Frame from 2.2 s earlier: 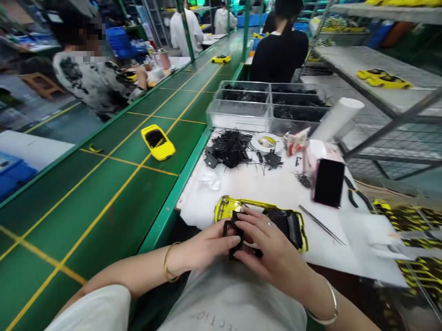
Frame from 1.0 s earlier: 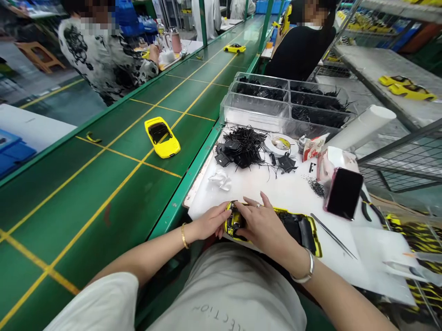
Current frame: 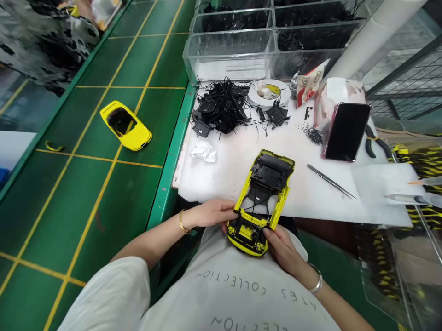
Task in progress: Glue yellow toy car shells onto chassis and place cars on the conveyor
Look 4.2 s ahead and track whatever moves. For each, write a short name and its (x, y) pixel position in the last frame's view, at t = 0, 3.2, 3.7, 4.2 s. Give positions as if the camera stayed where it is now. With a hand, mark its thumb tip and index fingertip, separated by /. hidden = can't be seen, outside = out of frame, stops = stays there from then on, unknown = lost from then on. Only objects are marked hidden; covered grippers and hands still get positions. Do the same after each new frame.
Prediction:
yellow toy car shell: (261, 202) (6, 248) stops
yellow toy car shell: (126, 126) (126, 143) (141, 144) (259, 194)
left hand: (242, 218)/(241, 221) (100, 142)/(91, 141) (128, 140)/(118, 127) (251, 198)/(252, 165)

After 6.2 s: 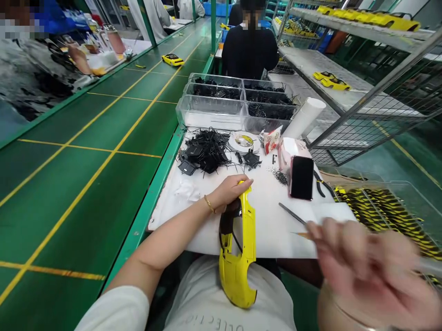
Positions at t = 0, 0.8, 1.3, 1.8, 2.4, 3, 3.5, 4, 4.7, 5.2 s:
yellow toy car shell: (238, 244) (238, 243) (238, 244) (235, 241) (238, 242) (239, 242) (240, 234) stops
glue syringe with orange tip: (366, 250) (291, 206) (286, 219) (337, 211) (374, 205) stops
metal tweezers: (296, 216) (296, 216) (296, 216) (296, 216) (299, 217) (308, 184) (305, 188) stops
right hand: (390, 266)/(369, 273) (316, 187)/(282, 213) (308, 209)/(271, 224) unknown

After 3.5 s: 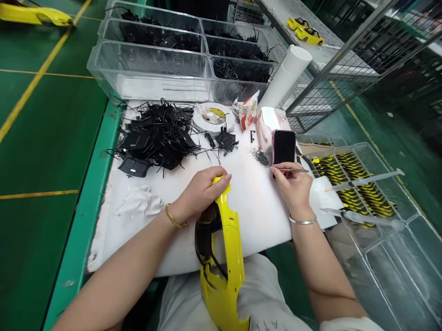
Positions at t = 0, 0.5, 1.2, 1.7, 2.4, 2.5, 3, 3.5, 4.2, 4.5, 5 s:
yellow toy car shell: (221, 253) (221, 252) (220, 251) (220, 252) (220, 255) (220, 254) (220, 252) (219, 254) (216, 247) stops
metal tweezers: (290, 169) (289, 169) (289, 170) (289, 169) (290, 169) (289, 169) (290, 169) (301, 175) (265, 173) stops
left hand: (230, 175)/(226, 186) (230, 176)/(226, 186) (230, 175)/(226, 186) (230, 175)/(226, 187) (230, 176)/(229, 185) (230, 175)/(229, 185) (230, 175)/(229, 184) (232, 177)/(231, 179) (222, 164)/(221, 179) (223, 164)/(223, 178) (223, 165)/(224, 177)
right hand: (273, 167)/(274, 168) (272, 166)/(273, 167) (272, 167)/(274, 167) (272, 166)/(274, 168) (274, 166)/(275, 168) (274, 166)/(275, 168) (274, 166)/(275, 168) (278, 170)/(282, 169) (241, 172)/(250, 171) stops

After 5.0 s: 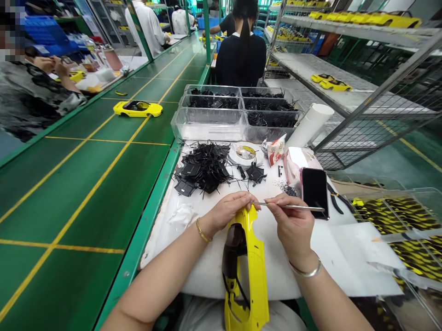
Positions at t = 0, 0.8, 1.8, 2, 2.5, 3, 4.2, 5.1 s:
yellow toy car shell: (245, 267) (249, 293) (250, 296) (250, 297) (248, 298) (247, 301) (296, 323) (257, 289)
glue syringe with pale tip: (413, 278) (413, 278) (413, 278) (413, 278) (413, 278) (413, 278) (413, 278) (373, 297)
metal tweezers: (290, 206) (314, 284) (311, 284) (314, 288) (313, 276) (336, 267) (306, 236) (306, 236)
left hand: (254, 195)/(254, 206) (263, 252)/(267, 248) (267, 264)/(265, 246) (264, 266)/(264, 246) (259, 261)/(258, 244) (259, 263)/(263, 241) (243, 287)/(255, 235) (223, 258)/(223, 224)
right hand: (269, 204)/(276, 204) (283, 273)/(296, 282) (281, 271)/(291, 278) (286, 274)/(299, 282) (287, 270)/(298, 277) (305, 251)/(305, 247) (346, 316)/(295, 268) (403, 313)/(349, 302)

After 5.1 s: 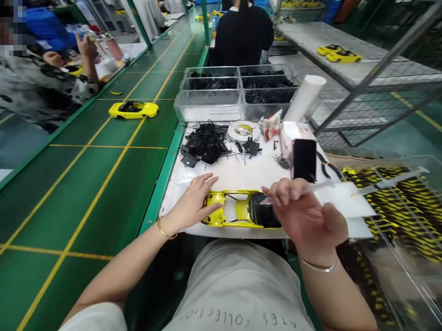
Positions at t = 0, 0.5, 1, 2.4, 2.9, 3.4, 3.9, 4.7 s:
yellow toy car shell: (242, 210) (232, 208) (232, 208) (240, 210) (245, 213) stops
black plastic insert with struts: hidden hidden hidden hidden (187, 145) (186, 142) (217, 164) (242, 192)
black plastic piece with struts: hidden hidden hidden hidden hidden hidden (231, 172) (221, 175)
glue syringe with pale tip: (307, 189) (240, 199) (236, 198) outside (406, 222) stops
left hand: (221, 205)/(222, 183) (205, 195)/(214, 190) (205, 197)/(213, 191) (205, 197)/(211, 191) (194, 147)/(190, 141) (189, 149)/(181, 132) (218, 171)/(214, 152) (243, 204)/(241, 173)
right hand: (326, 197)/(299, 203) (258, 195)/(249, 203) (258, 196)/(251, 204) (405, 200)/(377, 212) unknown

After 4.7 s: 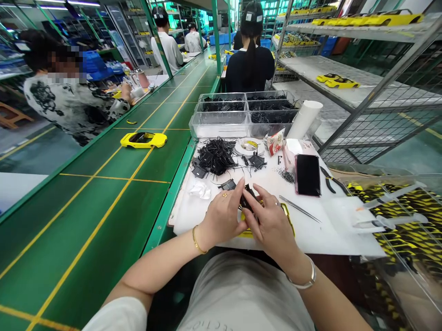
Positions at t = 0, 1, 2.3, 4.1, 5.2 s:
yellow toy car shell: (256, 223) (256, 223) (256, 223) (251, 220) (247, 219)
black plastic insert with struts: (248, 199) (250, 210) (262, 216) (253, 218) (254, 218)
left hand: (248, 211)/(247, 181) (240, 222)/(251, 219) (247, 213)/(259, 209) (244, 225)/(243, 226) (235, 249)/(253, 229)
right hand: (248, 209)/(243, 192) (269, 209)/(260, 200) (277, 208)/(260, 206) (280, 222)/(281, 215) (282, 224)/(278, 216)

